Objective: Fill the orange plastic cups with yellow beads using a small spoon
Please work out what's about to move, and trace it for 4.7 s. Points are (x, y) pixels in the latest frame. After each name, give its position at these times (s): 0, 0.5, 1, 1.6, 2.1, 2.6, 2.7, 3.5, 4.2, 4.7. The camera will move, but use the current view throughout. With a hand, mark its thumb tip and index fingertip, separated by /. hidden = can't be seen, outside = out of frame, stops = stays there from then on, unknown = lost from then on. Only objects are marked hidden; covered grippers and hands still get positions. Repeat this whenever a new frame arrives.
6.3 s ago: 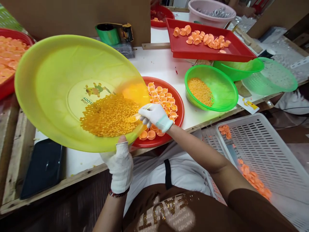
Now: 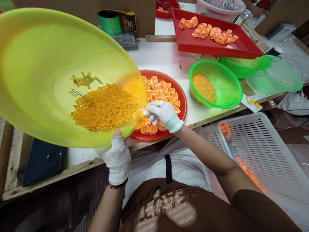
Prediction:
small clear plastic spoon: (143, 111) (150, 112) (128, 113) (151, 111) (126, 113) (161, 100) (157, 103) (138, 106) (144, 101) (138, 106)
left hand: (118, 131)/(103, 129) (117, 130)/(98, 131) (116, 131)/(100, 129) (118, 130)/(102, 131) (119, 131)/(102, 129) (118, 130)/(102, 129) (119, 130)/(99, 130) (119, 131)/(101, 129) (118, 130)/(96, 128) (119, 130)/(100, 129)
right hand: (146, 107)/(146, 109) (149, 112)/(147, 115) (130, 108)/(130, 111) (150, 110)/(150, 113) (127, 109)/(128, 111) (160, 98)/(159, 100) (157, 103)/(157, 106) (141, 101)/(142, 103) (144, 99)/(142, 103) (141, 101)/(141, 104)

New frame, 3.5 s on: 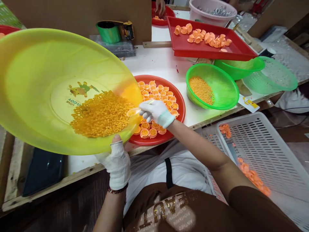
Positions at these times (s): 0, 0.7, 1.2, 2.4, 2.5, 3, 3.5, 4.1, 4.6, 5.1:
large yellow-green plastic basin: (68, 92) (71, 91) (67, 93) (74, 94) (74, 94) (70, 94) (73, 95) (70, 94) (77, 96) (80, 97)
small clear plastic spoon: (137, 111) (143, 105) (137, 110) (168, 94) (165, 93) (135, 109) (175, 91) (144, 105) (153, 102) (178, 95)
right hand: (139, 105)/(140, 108) (143, 104)/(140, 108) (139, 105)/(140, 108) (167, 94)/(166, 95) (164, 93)/(161, 95) (136, 106)/(136, 108) (174, 91)/(172, 93) (145, 101)/(144, 104) (155, 97)/(157, 101) (178, 94)/(176, 95)

